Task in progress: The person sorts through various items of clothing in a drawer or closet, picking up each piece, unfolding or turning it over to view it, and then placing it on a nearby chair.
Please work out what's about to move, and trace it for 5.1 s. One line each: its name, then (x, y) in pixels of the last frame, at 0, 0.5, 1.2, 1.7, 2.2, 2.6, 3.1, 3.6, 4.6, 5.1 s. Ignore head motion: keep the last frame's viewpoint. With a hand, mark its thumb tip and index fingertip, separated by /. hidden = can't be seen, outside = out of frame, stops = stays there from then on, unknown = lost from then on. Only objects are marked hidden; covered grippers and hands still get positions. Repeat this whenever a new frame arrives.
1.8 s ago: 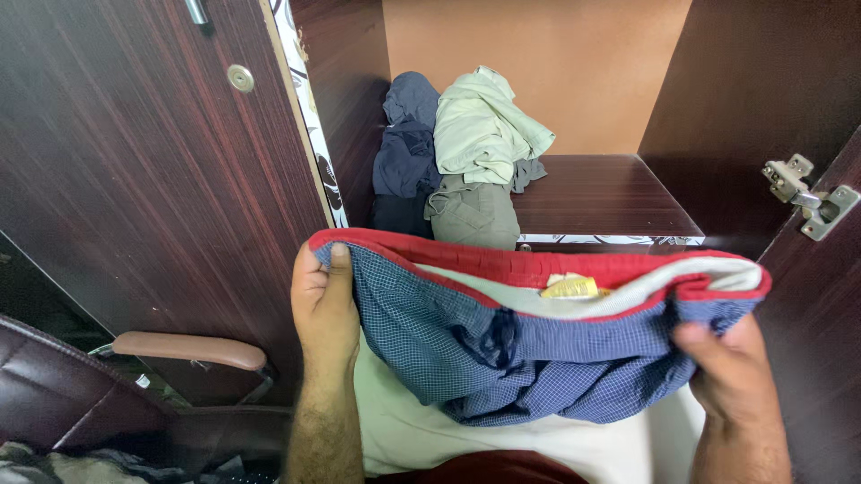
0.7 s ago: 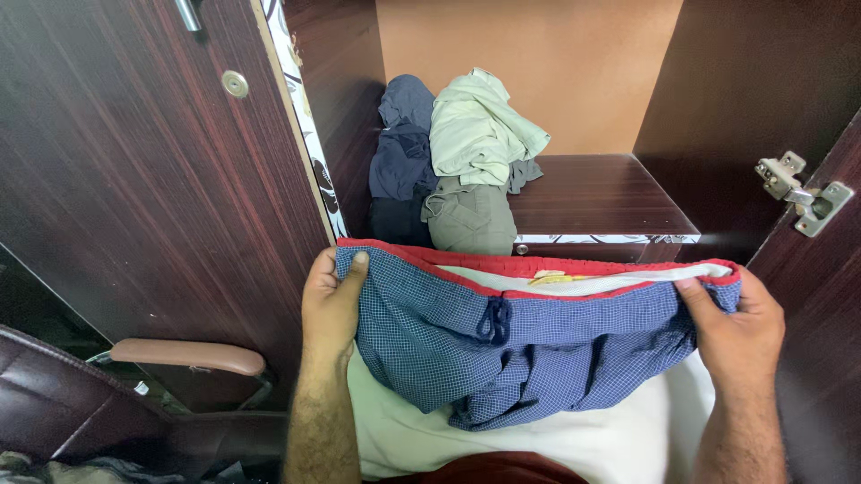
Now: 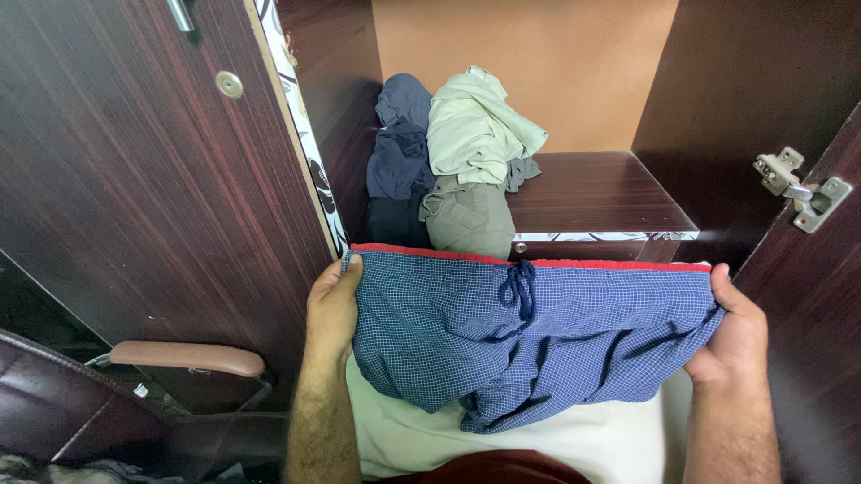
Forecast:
blue checked shorts with red waistband: (525, 333) (520, 334) (522, 342) (498, 340) (485, 349) (495, 348) (543, 342) (516, 347) (515, 363) (501, 344)
left hand: (354, 259)/(375, 263) (344, 258)/(364, 256) (408, 266)/(429, 254) (430, 281)/(439, 252) (391, 270)/(416, 251) (399, 270)/(423, 249) (453, 280)/(467, 258) (425, 267)/(458, 267) (423, 255)/(466, 266) (407, 259)/(430, 253)
right hand: (726, 268)/(694, 269) (723, 267)/(690, 266) (644, 277)/(588, 274) (604, 278)/(565, 274) (542, 376)/(521, 357) (544, 327)/(529, 307) (645, 259)/(638, 238) (593, 270)/(573, 263) (585, 278)/(553, 286) (574, 282)/(563, 254)

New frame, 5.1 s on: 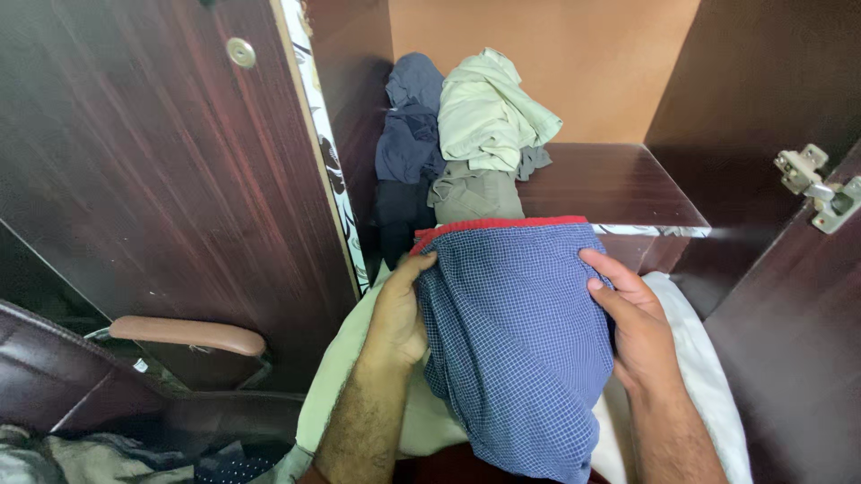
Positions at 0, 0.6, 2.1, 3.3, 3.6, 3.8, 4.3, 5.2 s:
blue checked shorts with red waistband: (515, 343) (286, 355) (164, 443) stops
pale mint green shorts: (490, 114) (490, 114) hidden (555, 146) (554, 225) (565, 253) (532, 271) (585, 285)
left hand: (424, 252)/(446, 247) (56, 341)/(81, 302) outside (519, 221)/(521, 217) (541, 220)/(552, 222) (564, 244)/(555, 226) (531, 254)/(536, 241) (497, 252)/(467, 237)
right hand: (593, 285)/(583, 255) (376, 305)/(347, 258) (111, 433)/(64, 397) (614, 159)/(599, 143) (610, 271)/(586, 241) (651, 313)/(633, 267) (581, 298)/(583, 251) (710, 286)/(657, 254)

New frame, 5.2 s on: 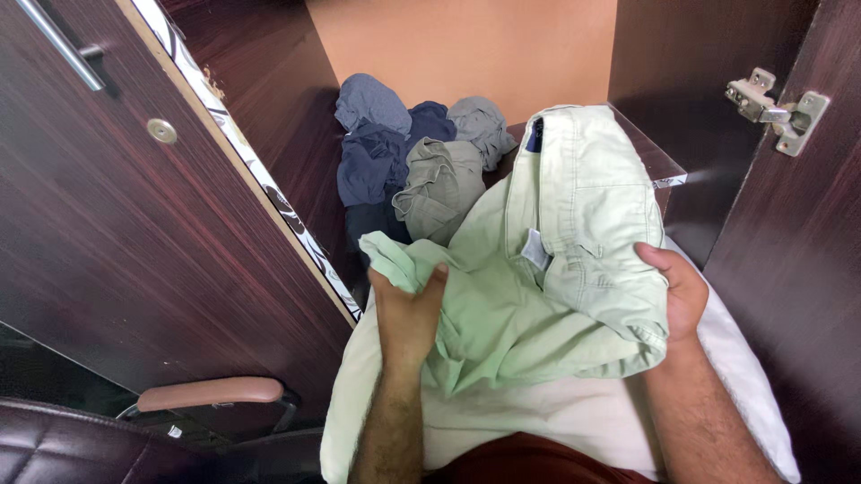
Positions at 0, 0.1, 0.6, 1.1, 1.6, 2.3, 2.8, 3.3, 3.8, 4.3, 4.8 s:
pale mint green shorts: (545, 269) (545, 269) (541, 284) (503, 293) (485, 316) (479, 294) (482, 310) (480, 316) (486, 305) (463, 303) (489, 296)
left hand: (436, 264)/(407, 254) (443, 274)/(388, 260) (465, 301)/(449, 307) (509, 307)/(504, 292) (472, 281)/(478, 271) (278, 255)/(299, 238) (307, 258)/(328, 247) (303, 258)/(323, 248) (344, 265)/(361, 237) (480, 309)/(434, 247) (406, 303)/(408, 247)
right hand: (649, 250)/(597, 226) (647, 251)/(597, 226) (639, 256)/(588, 225) (562, 284)/(545, 275) (526, 330)/(523, 278) (662, 188)/(637, 181) (634, 201)/(601, 202) (626, 207)/(591, 210) (619, 240)/(582, 223) (504, 364)/(475, 302) (586, 251)/(578, 203)

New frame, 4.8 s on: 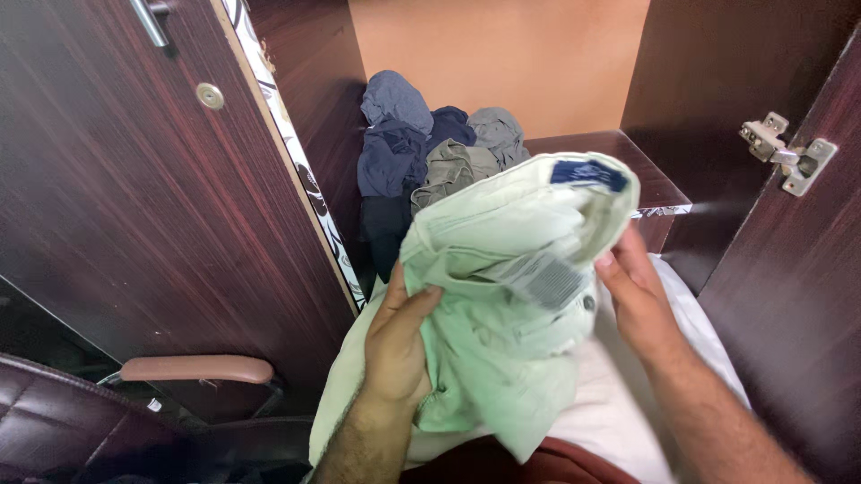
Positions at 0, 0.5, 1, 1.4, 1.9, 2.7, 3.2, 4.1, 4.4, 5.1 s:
pale mint green shorts: (509, 296) (519, 309) (517, 295) (491, 302) (469, 291) outside outside outside stops
olive green shorts: (453, 168) (453, 168) (453, 168) (453, 168) (453, 168) (453, 168) (453, 168) (453, 168) (453, 168) (442, 204)
left hand: (432, 293)/(437, 240) (446, 260)/(450, 257) (447, 271)/(449, 238) (423, 263)/(423, 237) (384, 269)/(384, 232) outside outside (44, 424)/(24, 396) (301, 257)/(296, 239) (414, 240)/(406, 232)
right hand: (604, 262)/(598, 217) (593, 251)/(578, 239) (601, 255)/(584, 235) (562, 268)/(548, 249) (549, 284)/(542, 239) (179, 341)/(160, 298) outside (75, 408)/(50, 366) (295, 272)/(280, 243) (429, 233)/(458, 184)

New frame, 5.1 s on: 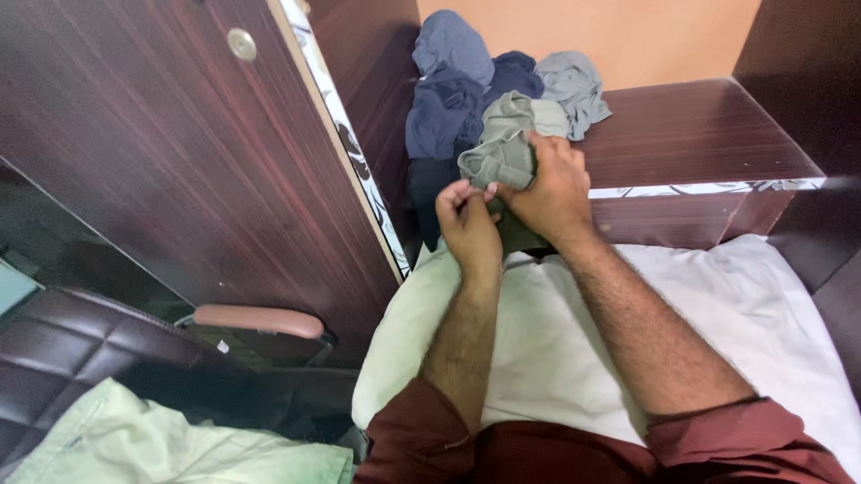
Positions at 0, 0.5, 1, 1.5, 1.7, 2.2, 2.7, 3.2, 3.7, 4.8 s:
olive green shorts: (511, 155) (521, 179) (532, 218) (539, 235) (525, 235) (557, 230) (584, 233) (578, 253) (567, 261) (575, 244)
left hand: (477, 195)/(469, 185) (518, 231)/(482, 218) (520, 251)/(512, 230) (509, 253)/(521, 240) (502, 252)/(496, 229) (530, 261)/(530, 241) (484, 241)/(483, 230) (525, 320)/(496, 325) (572, 309)/(577, 284) (455, 232)/(451, 205)
right hand: (496, 188)/(534, 131) (538, 223)/(539, 215) (582, 243)/(570, 219) (559, 261)/(585, 213) (578, 281)/(563, 242) (556, 271)/(579, 241) (652, 265)/(671, 224) (702, 271)/(655, 237) (639, 298)/(595, 273) (703, 267)/(674, 239)

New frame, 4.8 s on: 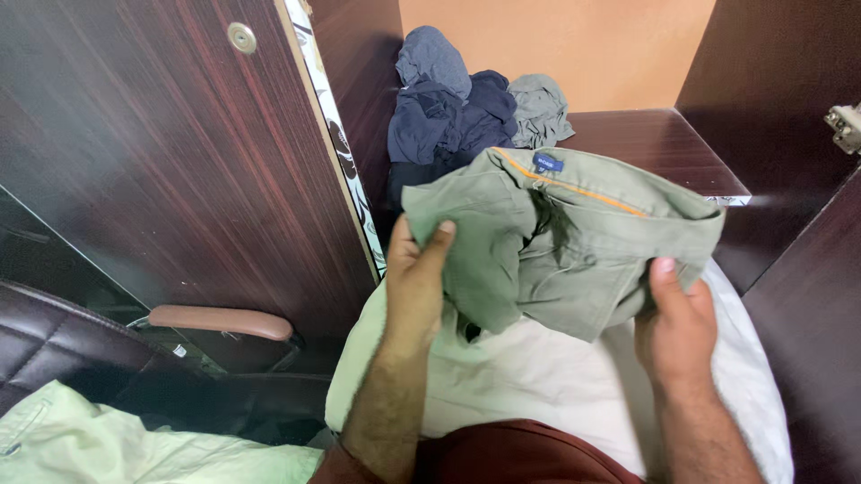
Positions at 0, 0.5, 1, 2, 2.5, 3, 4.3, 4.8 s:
olive green shorts: (552, 245) (566, 228) (551, 271) (547, 257) (538, 277) (534, 271) (488, 274) (410, 284)
left hand: (448, 226)/(443, 202) (369, 170)/(384, 153) (404, 161)/(421, 158) (422, 144)/(438, 135) (567, 208)/(509, 144) (487, 190)/(485, 152) (421, 222)/(422, 184) (323, 249)/(323, 210)
right hand: (663, 262)/(638, 239) (765, 131)/(708, 118) (704, 154)/(665, 151) (680, 147)/(648, 138) (607, 219)/(564, 152) (587, 189)/(598, 153) (551, 223)/(533, 200) (466, 225)/(451, 197)

